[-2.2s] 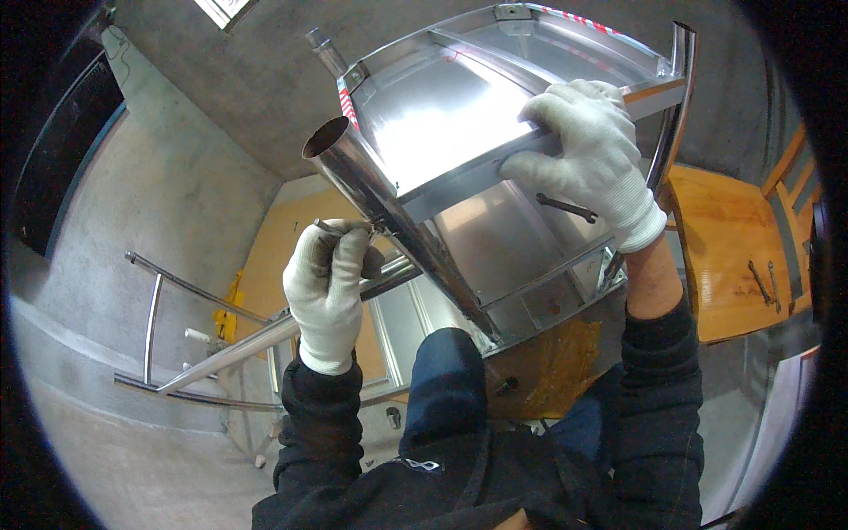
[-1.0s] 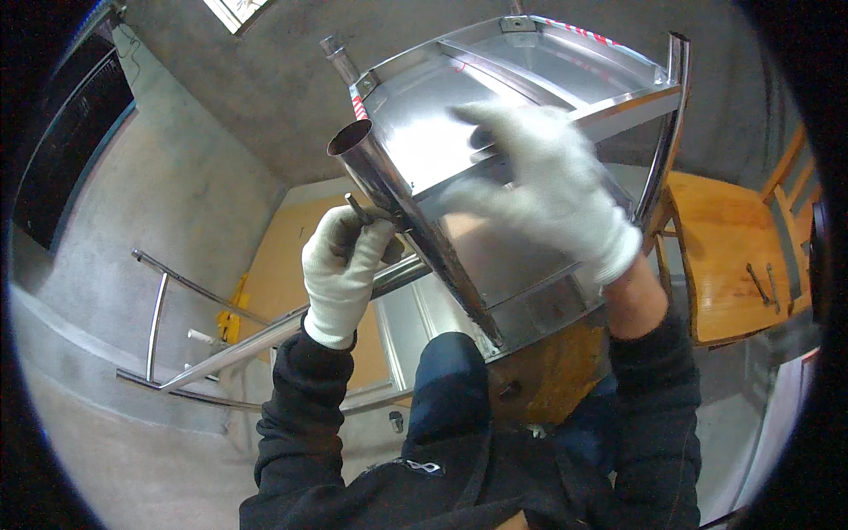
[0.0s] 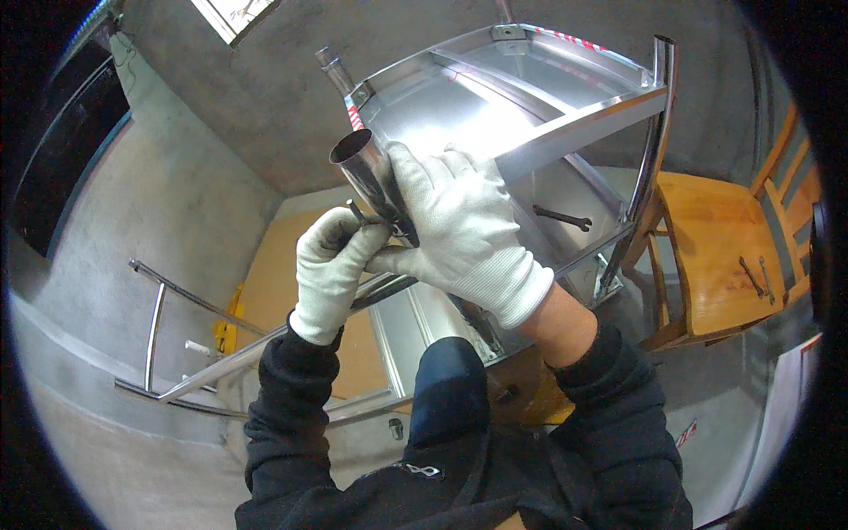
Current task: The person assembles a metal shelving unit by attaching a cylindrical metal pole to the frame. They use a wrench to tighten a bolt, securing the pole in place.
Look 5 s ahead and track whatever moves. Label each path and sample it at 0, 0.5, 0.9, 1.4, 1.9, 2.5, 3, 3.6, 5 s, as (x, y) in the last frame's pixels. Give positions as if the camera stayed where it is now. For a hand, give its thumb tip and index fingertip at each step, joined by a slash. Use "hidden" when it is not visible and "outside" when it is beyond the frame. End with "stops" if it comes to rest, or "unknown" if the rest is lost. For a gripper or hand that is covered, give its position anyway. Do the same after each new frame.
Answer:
silver L-shaped hex key: (359, 215) (359, 215) (365, 220) (349, 202) (335, 186) (378, 246) (388, 244) (408, 246) (383, 225)
left hand: (377, 228)/(378, 220) (376, 228)/(383, 213) (355, 232)/(350, 211) (354, 222)/(367, 224) (347, 227)/(351, 224) (371, 258)/(371, 242) (391, 258)/(409, 246) (371, 251)/(405, 238) (386, 242)/(382, 242)
right hand: (385, 251)/(399, 140) (388, 229)/(395, 163) (389, 231)/(392, 168) (387, 225)/(392, 170) (381, 235)/(390, 171) (409, 235)/(398, 159) (439, 227)/(408, 160) (419, 250)/(413, 170) (396, 276)/(406, 171)

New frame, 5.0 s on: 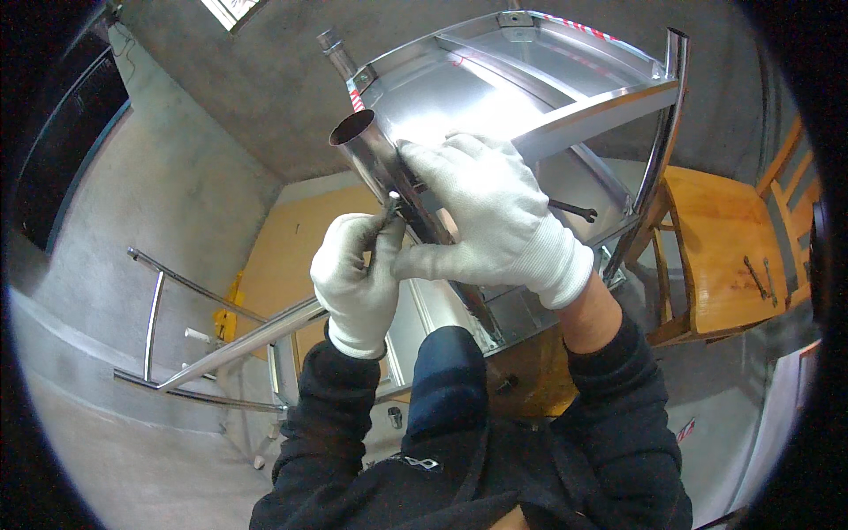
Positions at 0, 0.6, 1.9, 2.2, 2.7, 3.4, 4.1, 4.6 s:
silver L-shaped hex key: (388, 211) (358, 196) (378, 223) (391, 232) (423, 239) (417, 227) (380, 200) (355, 227)
left hand: (391, 229)/(386, 228) (367, 205)/(381, 213) (357, 236)/(371, 214) (399, 246)/(402, 236) (381, 233)/(414, 215) (385, 235)/(374, 211) (385, 218)/(378, 216) (377, 230)/(369, 219)
right hand: (402, 264)/(414, 155) (396, 230)/(406, 145) (391, 230)/(405, 144) (409, 252)/(409, 137) (411, 253)/(414, 139) (416, 232)/(409, 144) (422, 243)/(411, 145) (426, 233)/(414, 144)

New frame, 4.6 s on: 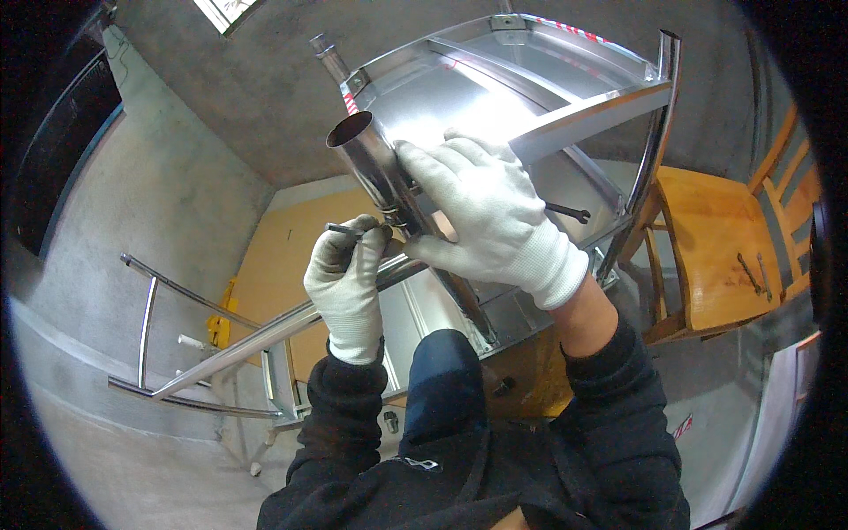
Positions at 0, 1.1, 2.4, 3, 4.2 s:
silver L-shaped hex key: (347, 231) (352, 225) (369, 210) (368, 206) (363, 228)
left hand: (370, 234)/(362, 223) (375, 232)/(365, 230) (383, 232)/(371, 228) (357, 221)/(371, 224) (344, 219)/(352, 203)
right hand: (420, 236)/(407, 146) (413, 231)/(407, 144) (413, 231)/(406, 145) (383, 234)/(400, 142) (381, 234)/(394, 146)

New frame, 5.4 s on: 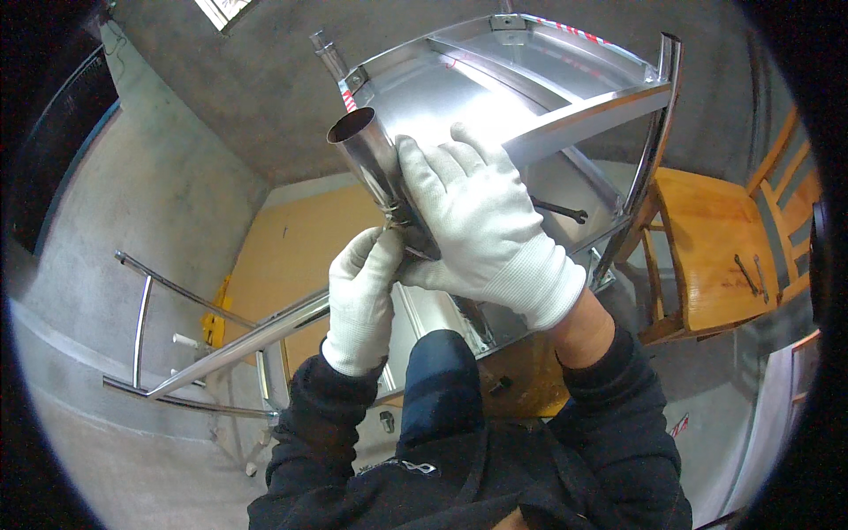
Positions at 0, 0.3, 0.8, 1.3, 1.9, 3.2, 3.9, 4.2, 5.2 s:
silver L-shaped hex key: (388, 227) (409, 240) (393, 217) (381, 211) (413, 227) (393, 210) (392, 213) (380, 214) (390, 208)
left hand: (390, 235)/(407, 232) (382, 235)/(412, 226) (382, 228)/(411, 227) (386, 250)/(400, 220) (394, 231)/(387, 220) (386, 208)/(381, 191) (408, 218)/(398, 203) (396, 210)/(387, 202) (395, 212)/(388, 214)
right hand: (407, 259)/(411, 136) (416, 242)/(412, 138) (414, 233)/(409, 138) (415, 234)/(411, 138) (407, 260)/(413, 143) (424, 207)/(416, 152) (431, 198)/(427, 179) (429, 204)/(425, 178) (426, 208)/(422, 168)

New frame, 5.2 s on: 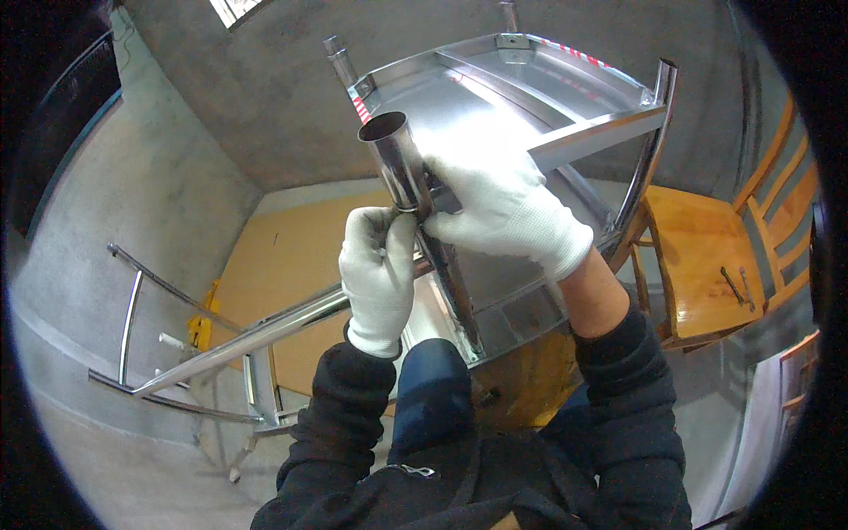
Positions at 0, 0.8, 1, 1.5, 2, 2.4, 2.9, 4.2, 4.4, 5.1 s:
silver L-shaped hex key: (400, 212) (348, 250) (348, 246) (354, 243) (375, 237) (360, 226) (357, 219) (361, 209) (357, 209) (376, 228)
left hand: (406, 216)/(397, 218) (368, 255)/(378, 247) (367, 242)/(367, 218) (378, 243)/(371, 225) (380, 237)/(377, 224) (380, 228)/(379, 223) (372, 220)/(375, 218) (372, 218)/(377, 211) (371, 218)/(376, 212) (351, 225)/(379, 202)
right hand: (436, 214)/(434, 176) (434, 213)/(437, 179) (441, 216)/(431, 169) (431, 217)/(435, 179) (430, 218)/(428, 177) (431, 216)/(427, 177) (434, 219)/(432, 178) (397, 231)/(423, 177) stops

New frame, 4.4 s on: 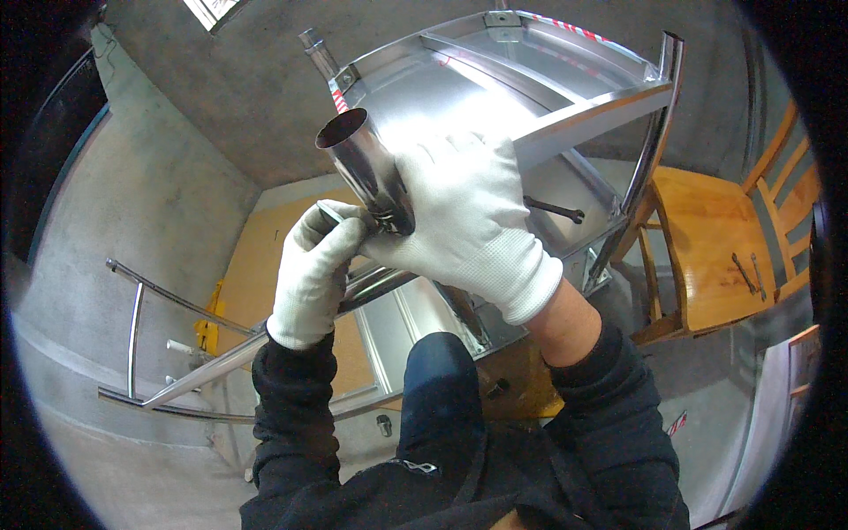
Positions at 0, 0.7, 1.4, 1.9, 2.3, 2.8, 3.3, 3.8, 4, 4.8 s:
silver L-shaped hex key: (335, 215) (359, 233) (376, 241) (385, 239) (383, 241) (389, 242) (389, 245) (357, 247) (365, 243) (377, 244)
black open-end wrench: (554, 209) (554, 209) (554, 209) (554, 209) (554, 209) (554, 209) (554, 209) (554, 209) (554, 210) (617, 215)
left hand: (351, 224)/(358, 215) (333, 231)/(359, 205) (367, 253)/(377, 231) (385, 255)/(390, 243) (386, 254)/(387, 244) (389, 259)/(389, 245) (390, 260)/(382, 247) (365, 258)/(359, 242) (373, 259)/(367, 243) (393, 259)/(388, 243)
right hand: (382, 233)/(404, 180) (381, 236)/(401, 180) (398, 243)/(399, 170) (412, 218)/(419, 184) (416, 179)/(408, 178) (419, 183)/(413, 180) (409, 181)/(406, 180) (530, 172)/(529, 148) (569, 217)/(569, 203) (662, 193)/(660, 198)

